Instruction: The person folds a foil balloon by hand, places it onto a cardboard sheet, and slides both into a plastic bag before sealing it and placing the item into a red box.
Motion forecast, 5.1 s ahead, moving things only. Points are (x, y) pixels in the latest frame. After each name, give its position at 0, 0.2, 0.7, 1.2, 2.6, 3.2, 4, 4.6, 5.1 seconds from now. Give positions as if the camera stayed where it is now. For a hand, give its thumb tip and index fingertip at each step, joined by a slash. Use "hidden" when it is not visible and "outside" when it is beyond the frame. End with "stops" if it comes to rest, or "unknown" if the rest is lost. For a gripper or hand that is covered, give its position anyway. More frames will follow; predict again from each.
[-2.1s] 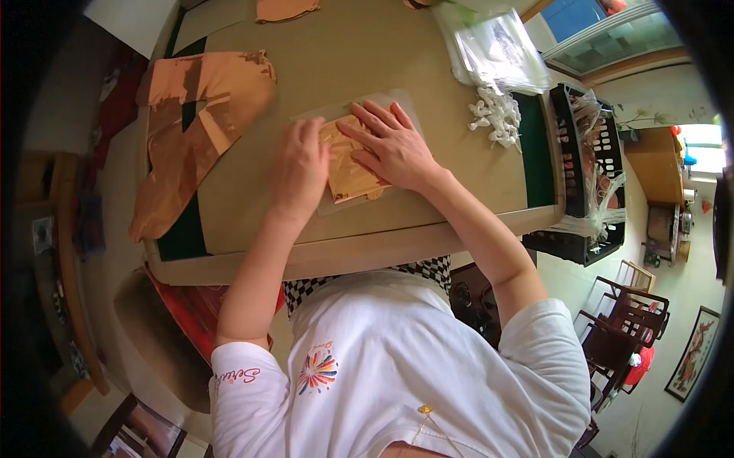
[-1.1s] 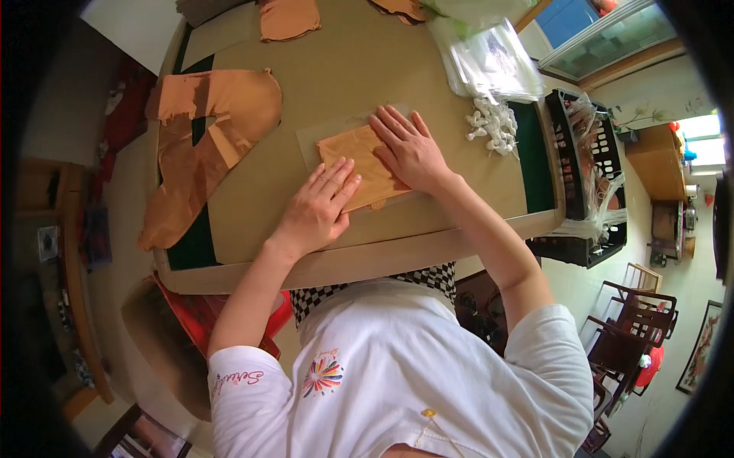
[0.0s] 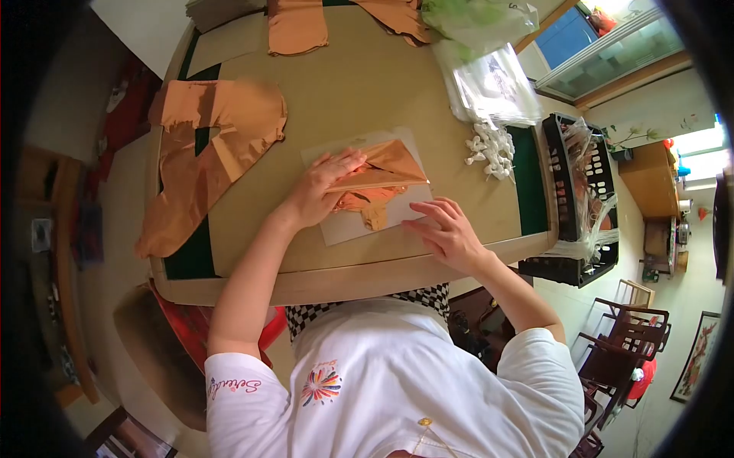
left hand: (349, 184)/(363, 157) (353, 181)/(362, 158) (348, 187)/(363, 158) (348, 189)/(363, 158) (345, 180)/(361, 156) (345, 184)/(362, 160) (316, 192)/(318, 178) (315, 174)/(316, 162) (342, 200)/(336, 172)
right hand: (427, 236)/(409, 223) (424, 237)/(398, 225) (403, 228)/(377, 213) (397, 216)/(382, 203) (359, 212)/(350, 187) (380, 287)/(356, 268) (363, 173)/(350, 151) (347, 193)/(335, 166) (357, 184)/(341, 161)

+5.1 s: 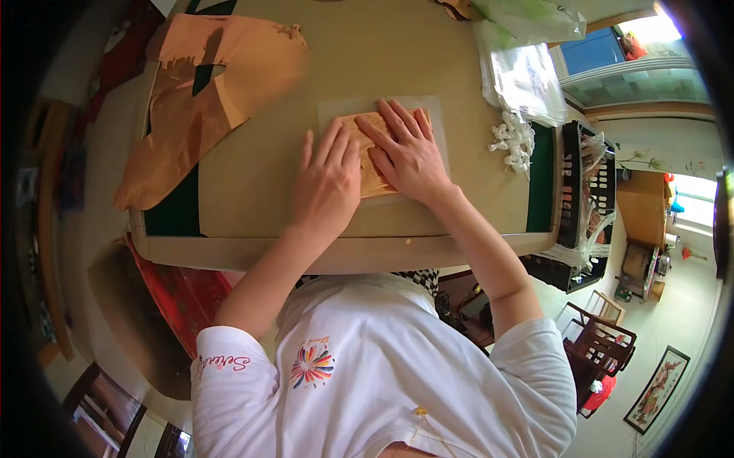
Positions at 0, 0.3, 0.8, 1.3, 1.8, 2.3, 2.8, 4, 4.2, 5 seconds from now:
clear plastic bag with printed warning: hidden hidden hidden hidden hidden hidden (518, 74) (443, 45) (429, 44) (402, 45)
left hand: (358, 165)/(355, 132) (374, 157)/(356, 115) (378, 163)/(347, 115) (407, 161)/(412, 118) (407, 163)/(421, 127) stops
right hand: (376, 149)/(363, 121) (381, 148)/(377, 114) (409, 144)/(422, 110) (423, 141)/(428, 111) (458, 169)/(437, 146) (421, 144)/(425, 115) (524, 88)/(530, 86) (475, 78)/(472, 73) (459, 81)/(455, 75) (435, 89)/(426, 71)

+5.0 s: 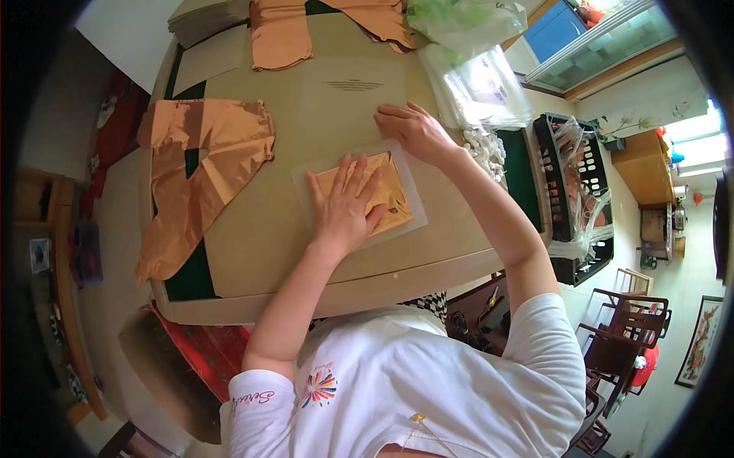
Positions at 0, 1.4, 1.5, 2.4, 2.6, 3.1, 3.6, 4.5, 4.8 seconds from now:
clear plastic bag with printed warning: (352, 97) (361, 99) (365, 100) (358, 108) (370, 110) (349, 120) (353, 122) stops
right hand: (391, 130)/(379, 116) (403, 123)/(404, 120) (406, 124)/(408, 123) (397, 138)/(396, 133) (412, 140)/(412, 135) (390, 149)/(388, 144) (410, 158)/(409, 153) (451, 208)/(445, 206) (453, 210)/(447, 205)

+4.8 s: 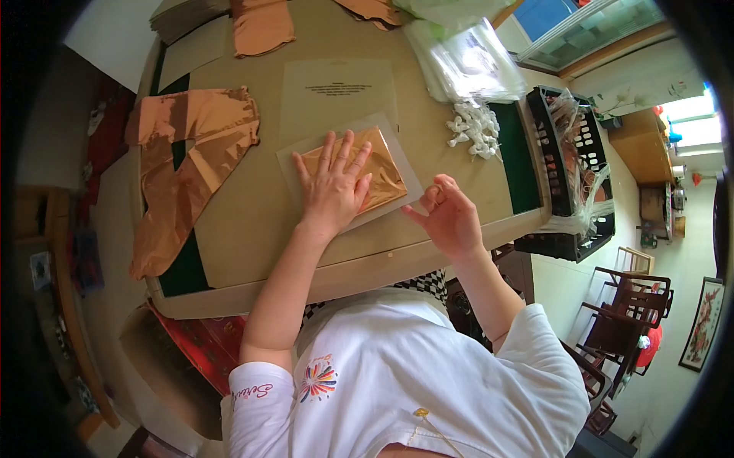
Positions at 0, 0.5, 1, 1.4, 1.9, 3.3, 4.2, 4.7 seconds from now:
folded copper foil balloon: (351, 174) (351, 173) (363, 180) (361, 175) (361, 174) (341, 139) (346, 126) (326, 125)
gray cardboard sheet: (350, 174) (350, 173) (363, 184) (361, 180) (359, 179) (331, 139) (345, 130) (326, 131)
clear plastic bag with printed warning: (338, 101) (338, 101) (329, 106) (330, 109) (319, 114) (326, 116) (343, 124) (326, 131)
right hand: (446, 183)/(440, 178) (385, 166)/(396, 160) (395, 170)/(404, 171) (395, 168)/(402, 170) (388, 165)/(395, 164) (377, 162)/(359, 143) (365, 176)/(368, 165) (387, 231)/(382, 221)

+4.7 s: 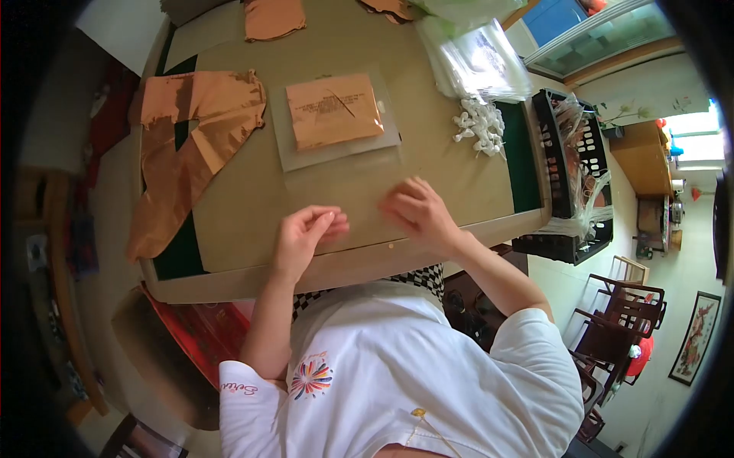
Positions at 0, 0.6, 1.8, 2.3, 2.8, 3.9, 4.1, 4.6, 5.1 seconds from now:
folded copper foil balloon: (334, 111) (334, 105) (342, 129) (342, 131) (343, 127) (342, 131) (343, 130) (350, 140) (352, 144)
gray cardboard sheet: (334, 117) (332, 111) (342, 133) (343, 135) (344, 133) (342, 135) (343, 135) (347, 142) (347, 144)
clear plastic bag with printed warning: (334, 117) (332, 110) (341, 132) (342, 134) (344, 133) (342, 134) (343, 134) stops
white adhesive backing strip: hidden (385, 110) (391, 190) (369, 199) (360, 182) hidden hidden hidden hidden
left hand: (329, 215)/(337, 211) (371, 191)/(372, 161) (334, 176)/(347, 148) (339, 178)/(348, 153) (332, 163)/(341, 141) (342, 179)/(348, 151) (340, 176)/(345, 149) stops
right hand: (390, 220)/(385, 210) (376, 151)/(375, 139) (404, 193)/(403, 189) (378, 200)/(373, 193) (369, 207)/(361, 189) (369, 214)/(360, 184) (354, 202)/(345, 170) (357, 215)/(349, 184) (528, 160)/(534, 156)

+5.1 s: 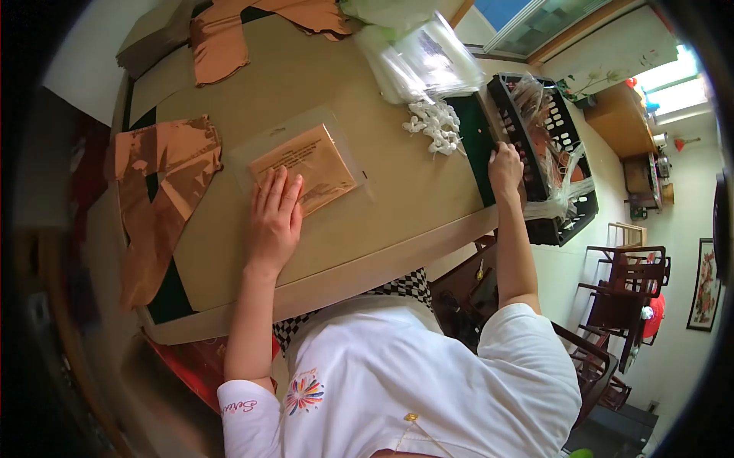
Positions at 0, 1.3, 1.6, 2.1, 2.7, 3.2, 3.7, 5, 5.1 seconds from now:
folded copper foil balloon: (303, 172) (298, 165) (298, 165) (299, 165) (300, 166) (303, 175) (303, 178) (290, 185) (305, 177)
gray cardboard sheet: (298, 173) (295, 169) (295, 168) (296, 169) (297, 169) (301, 177) (300, 179) (285, 186) (301, 177)
clear plastic bag with printed warning: (297, 167) (292, 164) (292, 164) (293, 165) (294, 164) (300, 170) (299, 174) (286, 182) (303, 173)
left hand: (294, 204)/(297, 178) (329, 196)/(332, 166) (329, 195)/(328, 164) (328, 196)/(322, 163) (328, 196)/(323, 162) (351, 204)/(350, 193) (366, 206)/(361, 206) (318, 228)/(310, 231) (258, 222)/(253, 231)
right hand: (492, 150)/(497, 145) (365, 190)/(365, 180) (350, 185)/(352, 178) (359, 172)/(361, 153) (359, 170)/(369, 163) (370, 178)/(370, 183) (369, 189)/(370, 192) (363, 198)/(365, 199) (365, 196)/(367, 199)

